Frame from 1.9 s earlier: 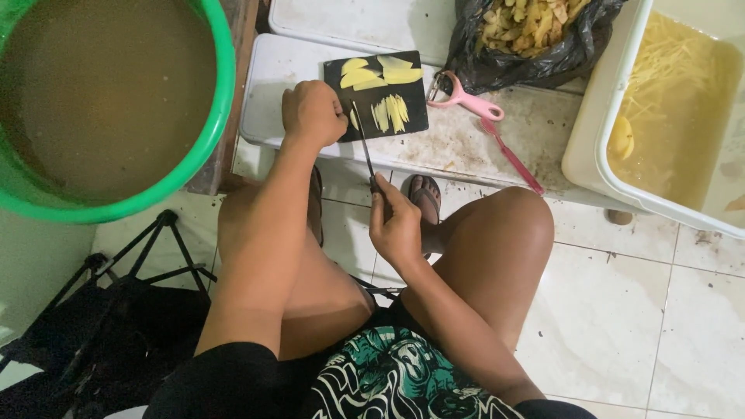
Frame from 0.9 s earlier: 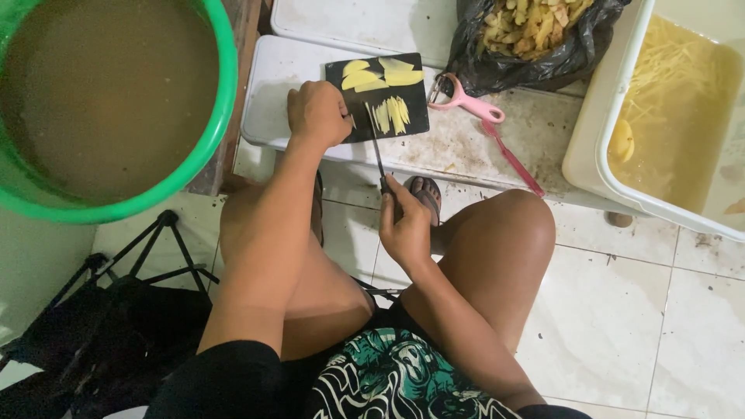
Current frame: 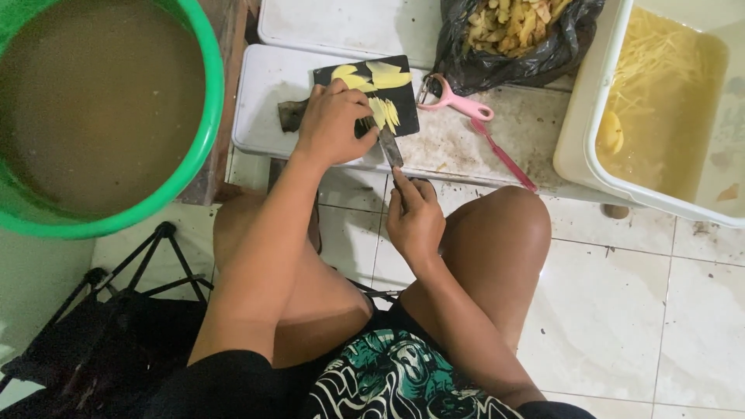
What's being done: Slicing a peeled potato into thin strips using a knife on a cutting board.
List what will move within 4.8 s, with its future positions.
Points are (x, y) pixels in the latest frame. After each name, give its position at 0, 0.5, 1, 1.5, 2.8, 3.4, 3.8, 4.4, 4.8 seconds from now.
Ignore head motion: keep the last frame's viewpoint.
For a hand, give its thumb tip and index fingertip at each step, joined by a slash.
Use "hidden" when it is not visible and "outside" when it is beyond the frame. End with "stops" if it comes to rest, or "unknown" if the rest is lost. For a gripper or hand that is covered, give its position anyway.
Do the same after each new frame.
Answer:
black-handled knife: (391, 154) (395, 155) (383, 160) (402, 141) (400, 145) (369, 161) stops
broad potato slice: (353, 81) (353, 81) (353, 81) (353, 81) (359, 84) (348, 122) (352, 128) stops
left hand: (374, 128)/(370, 119) (389, 138)/(375, 123) (399, 143)/(379, 125) (334, 86)/(335, 79) (348, 91)/(354, 90) (342, 118)/(336, 110) (339, 124)/(341, 129) (344, 130)/(345, 125) (344, 131)/(346, 126)
right hand: (399, 192)/(395, 170) (398, 193)/(395, 172) (388, 193)/(385, 172) (409, 180)/(412, 159) (404, 180)/(408, 160) (381, 196)/(382, 174) (380, 196)/(379, 173) stops

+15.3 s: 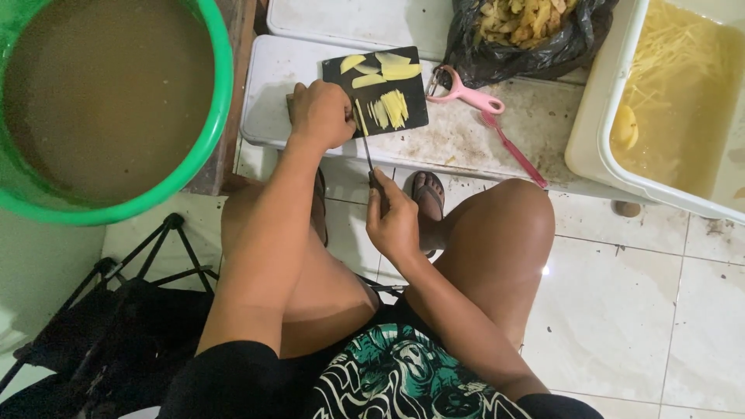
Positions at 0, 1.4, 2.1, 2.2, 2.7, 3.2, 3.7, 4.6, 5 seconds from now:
black-handled knife: (368, 154) (366, 154) (366, 154) (367, 153) (368, 154) (393, 144) (396, 145) (389, 144) (390, 149)
broad potato slice: (356, 118) (354, 117) (357, 117) (358, 118) (355, 119) (375, 108) hidden hidden hidden
left hand: (348, 122)/(344, 127) (341, 121)/(342, 123) (342, 118)/(342, 122) (341, 116)/(342, 120) (337, 101)/(334, 101) (364, 119)/(367, 116) (381, 130)/(378, 117) (384, 83)/(379, 89) (343, 60)/(349, 81)
right hand: (377, 194)/(376, 173) (376, 193)/(375, 173) (376, 194)/(375, 174) (377, 194)/(376, 173) (378, 192)/(378, 171) (399, 185)/(396, 163) (401, 182)/(397, 162) (395, 176)/(398, 155) (402, 184)/(401, 162)

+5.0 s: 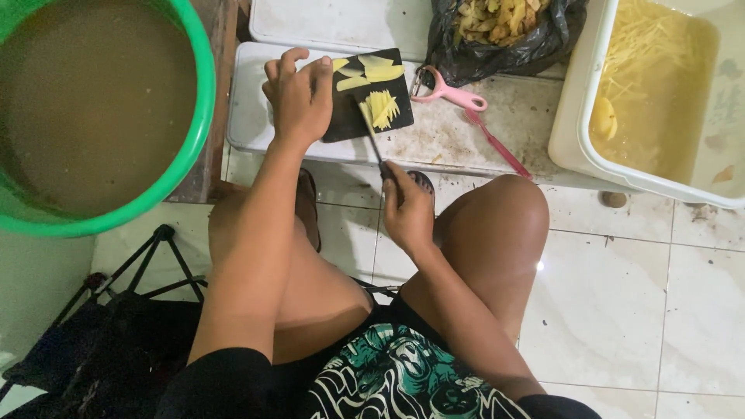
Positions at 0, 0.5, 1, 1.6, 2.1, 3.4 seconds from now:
black-handled knife: (377, 149) (387, 142) (383, 136) (385, 136) (369, 153) (371, 154)
small half-moon potato slice: (339, 64) (339, 64) (338, 64) (325, 67) (330, 113) hidden
left hand: (326, 63)/(333, 84) (331, 76)/(326, 69) (333, 73)/(331, 58) (322, 72)/(322, 80) (326, 116)/(324, 107) (341, 120)/(344, 125)
right hand: (390, 183)/(389, 162) (400, 176)/(401, 154) (398, 177)/(399, 155) (400, 177)/(400, 156) (387, 186)/(384, 168) (383, 189)/(382, 165)

